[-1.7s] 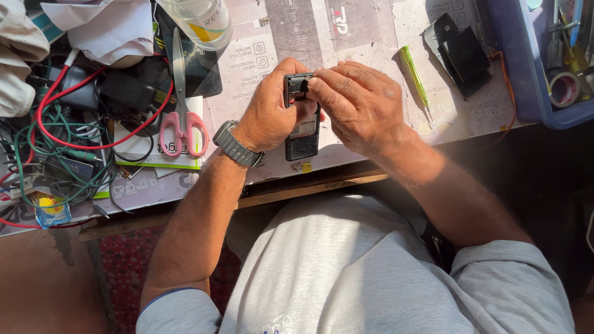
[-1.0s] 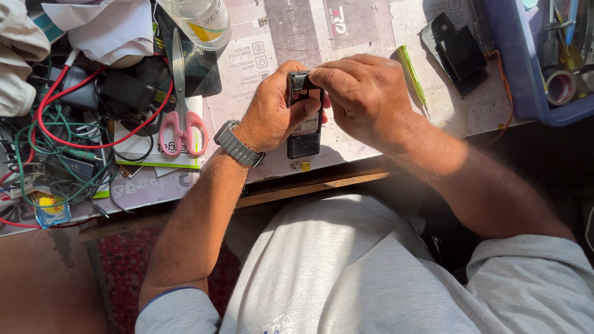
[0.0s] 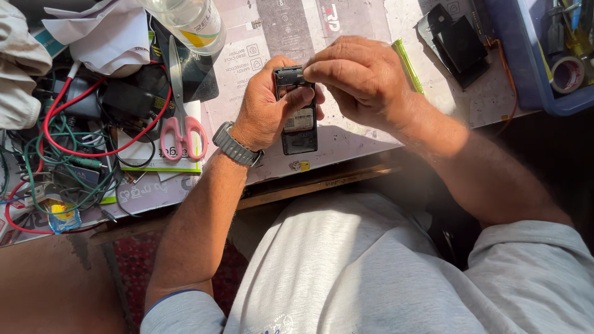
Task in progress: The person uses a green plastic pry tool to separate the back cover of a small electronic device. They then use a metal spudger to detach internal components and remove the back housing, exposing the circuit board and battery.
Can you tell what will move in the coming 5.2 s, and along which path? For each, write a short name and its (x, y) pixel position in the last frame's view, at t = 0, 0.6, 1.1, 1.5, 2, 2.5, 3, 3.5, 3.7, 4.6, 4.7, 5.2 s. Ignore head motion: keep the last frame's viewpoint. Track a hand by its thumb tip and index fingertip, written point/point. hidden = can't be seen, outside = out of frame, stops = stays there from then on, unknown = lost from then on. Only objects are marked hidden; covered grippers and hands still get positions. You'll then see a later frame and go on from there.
small black mobile phone: (296, 110) (297, 101) (303, 99) (301, 98) (301, 96) (293, 100) (296, 104) (298, 105) (296, 105) (283, 100) (284, 100) (274, 88)
black phone back housing frame: (296, 110) (297, 101) (303, 99) (301, 98) (301, 96) (293, 100) (296, 104) (298, 105) (296, 105) (283, 100) (284, 100) (274, 88)
flat metal pry blade: (317, 72) (328, 76) (321, 74) (315, 68) (314, 70) (312, 75) (313, 79) (316, 81) (317, 81) (353, 70) (355, 69) (313, 131)
left hand: (311, 92)/(306, 79) (291, 77)/(298, 65) (298, 79)/(301, 66) (298, 77)/(301, 68) (289, 78)/(296, 57) (274, 78)/(299, 55) (265, 71)/(305, 58) (264, 67)/(308, 62) (262, 63)/(308, 60) (250, 65)/(291, 68) (246, 64)/(288, 67) (226, 84)/(274, 65)
right hand: (318, 67)/(317, 67) (327, 81)/(327, 71) (329, 80)/(329, 74) (322, 75)/(322, 73) (315, 77)/(317, 66) (313, 78)/(316, 81) (324, 75)/(322, 84) (327, 77)/(323, 86) (329, 75)/(325, 84) (343, 59)/(353, 77) (345, 67)/(354, 81) (326, 124)/(320, 128)

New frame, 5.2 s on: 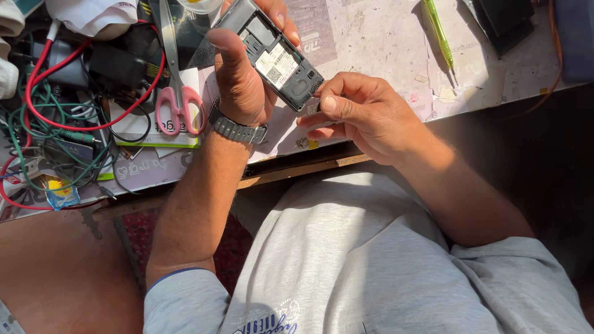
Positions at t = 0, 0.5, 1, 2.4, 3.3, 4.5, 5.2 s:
small black mobile phone: (270, 56) (321, 49) (309, 80) (312, 74) (283, 66) (279, 57) (291, 41)
black phone back housing frame: (270, 56) (321, 49) (309, 80) (317, 74) (283, 66) (279, 57) (294, 41)
flat metal pry blade: (315, 106) (332, 85) (352, 63) hidden (370, 38) (378, 57) (387, 56)
left hand: (213, 49)/(271, 28) (245, 54)/(303, 34) (304, 82)/(320, 61) (312, 94)/(322, 56) (257, 39)/(293, 27) (244, 25)/(285, 14) (279, 44)/(281, 11)
right hand: (329, 98)/(323, 102) (374, 45)/(366, 48) (355, 64)/(357, 55) (348, 63)/(346, 51) (372, 39)/(374, 34) (360, 66)/(363, 39) (301, 98)/(309, 31)

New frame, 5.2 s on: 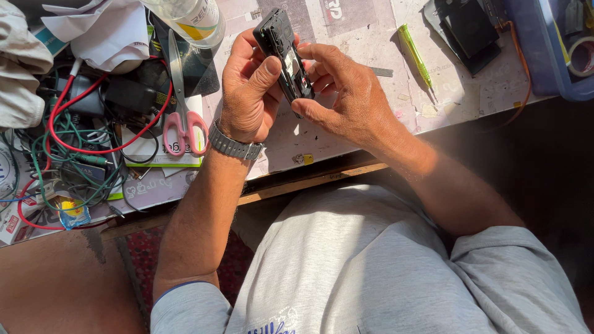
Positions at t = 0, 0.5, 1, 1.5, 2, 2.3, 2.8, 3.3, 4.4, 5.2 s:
small black mobile phone: (283, 59) (283, 64) (290, 72) (294, 71) (288, 75) (260, 63) (245, 55) (246, 66) (243, 59) (279, 99)
black phone back housing frame: (286, 59) (287, 65) (294, 72) (299, 68) (293, 71) (260, 63) (245, 55) (246, 66) (243, 59) (279, 99)
flat metal pry blade: (379, 71) (379, 71) (379, 71) (379, 71) (379, 71) (379, 71) (379, 71) (362, 73) (363, 19) (360, 82)
green plastic screwdriver: (417, 59) (417, 59) (417, 59) (417, 59) (417, 59) (408, 53) (396, 43) hidden (439, 35) (439, 35)
left hand: (272, 62)/(274, 35) (288, 91)/(272, 45) (300, 115)/(292, 45) (298, 103)/(299, 59) (291, 105)/(299, 63) (260, 84)/(270, 38) (245, 84)/(247, 32) (236, 93)/(255, 37) (234, 85)/(254, 31) (269, 130)/(292, 70)
right hand: (294, 109)/(298, 51) (287, 114)/(299, 87) (299, 115)/(309, 110) (303, 108)/(311, 112) (296, 111)/(306, 112) (353, 64)/(368, 51) (404, 54)/(401, 44) (368, 79)/(364, 65) (358, 23)/(349, 40) (372, 88)/(365, 75)

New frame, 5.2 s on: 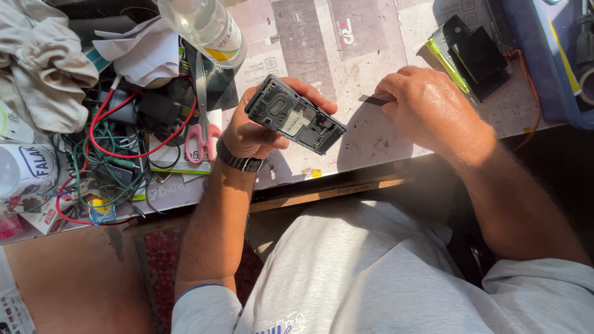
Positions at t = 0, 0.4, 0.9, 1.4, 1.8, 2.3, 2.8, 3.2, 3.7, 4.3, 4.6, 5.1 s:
small black mobile phone: (294, 116) (302, 113) (299, 108) (302, 98) (305, 97) (307, 97) (308, 97) (304, 92) (308, 97) (306, 99) (304, 96) (297, 96)
black phone back housing frame: (294, 116) (302, 113) (299, 108) (302, 98) (305, 97) (307, 97) (308, 97) (304, 92) (310, 96) (308, 96) (305, 94) (300, 94)
flat metal pry blade: (374, 100) (376, 107) (358, 96) (360, 99) (352, 94) (350, 97) (348, 100) (338, 129) (337, 129) (335, 128) (332, 127) (328, 126)
left hand: (283, 145)/(309, 89) (289, 143)/(303, 91) (286, 139)/(300, 80) (296, 132)/(301, 75) (300, 131)/(305, 75) (307, 129)/(310, 73) (304, 122)/(309, 75) (304, 115)/(303, 69) (316, 123)/(308, 78) (317, 122)/(306, 83) (317, 115)/(302, 82) (311, 115)/(297, 84)
right hand: (385, 106)/(380, 93) (396, 107)/(387, 104) (377, 121)/(367, 101) (365, 106)/(365, 92) (353, 101)/(357, 93) (350, 104)/(350, 100) (353, 104)/(354, 99) (347, 133)/(346, 125) (341, 134)/(344, 130) (342, 138)/(343, 133) (338, 136)/(339, 131) (333, 133)/(335, 130)

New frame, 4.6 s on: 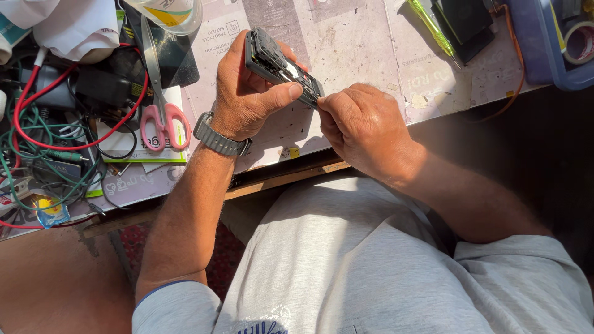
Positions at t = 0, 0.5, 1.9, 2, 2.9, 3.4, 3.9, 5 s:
small black mobile phone: (283, 70) (276, 70) (277, 72) (278, 74) (275, 71) (274, 68) (278, 80) (288, 88)
black phone back housing frame: (285, 67) (279, 67) (280, 70) (280, 71) (278, 69) (276, 66) (280, 78) (288, 88)
flat metal pry blade: (316, 102) (311, 102) (318, 113) (318, 112) (313, 114) (309, 109) (330, 98) (338, 91)
left hand: (299, 90)/(280, 54) (292, 90)/(275, 56) (289, 97)/(279, 55) (291, 98)/(281, 55) (291, 95)/(278, 51) (289, 93)/(274, 42) (285, 103)/(285, 61) (282, 118)/(290, 66)
right hand: (322, 112)/(323, 106) (316, 109)/(319, 105) (324, 116)/(326, 113) (323, 118)/(326, 113) (320, 118)/(322, 114) (316, 112)/(321, 112) (338, 104)/(341, 97) (338, 97)/(342, 92)

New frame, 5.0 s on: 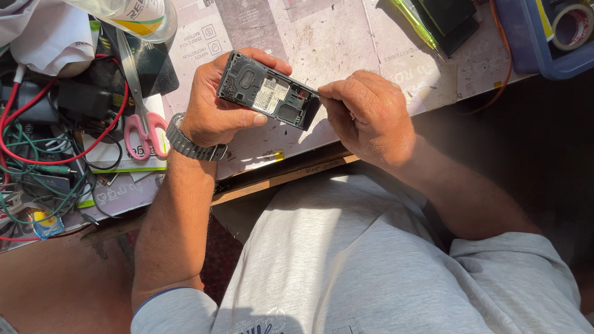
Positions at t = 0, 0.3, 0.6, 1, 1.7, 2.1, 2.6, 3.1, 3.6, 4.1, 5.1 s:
small black mobile phone: (269, 91) (269, 90) (264, 89) (262, 89) (249, 80) (247, 79) (248, 81) (240, 82) (246, 82) (241, 81) (275, 126)
black phone back housing frame: (269, 91) (269, 90) (264, 89) (262, 89) (249, 78) (248, 77) (249, 77) (246, 71) (294, 13) outside (251, 9)
flat metal pry blade: (319, 94) (319, 93) (314, 88) (307, 82) (344, 67) (369, 58) (369, 58) (369, 58) hidden hidden hidden
left hand: (265, 123)/(269, 68) (264, 123)/(269, 62) (263, 121)/(264, 62) (263, 124)/(264, 64) (253, 111)/(248, 57) (253, 111)/(249, 53) (253, 114)/(244, 51) (242, 111)/(244, 48) (244, 105)/(241, 49) (233, 109)/(229, 33) (269, 124)/(276, 92)
right hand: (322, 99)/(324, 94) (321, 96)/(323, 91) (316, 93)/(315, 89) (315, 86)/(316, 80) (355, 44)/(347, 39) (284, 120)/(284, 73) (292, 111)/(283, 73) (288, 102)/(288, 95) (337, 39)/(332, 37) (339, 13)/(330, 25) (272, 10)/(278, 2)

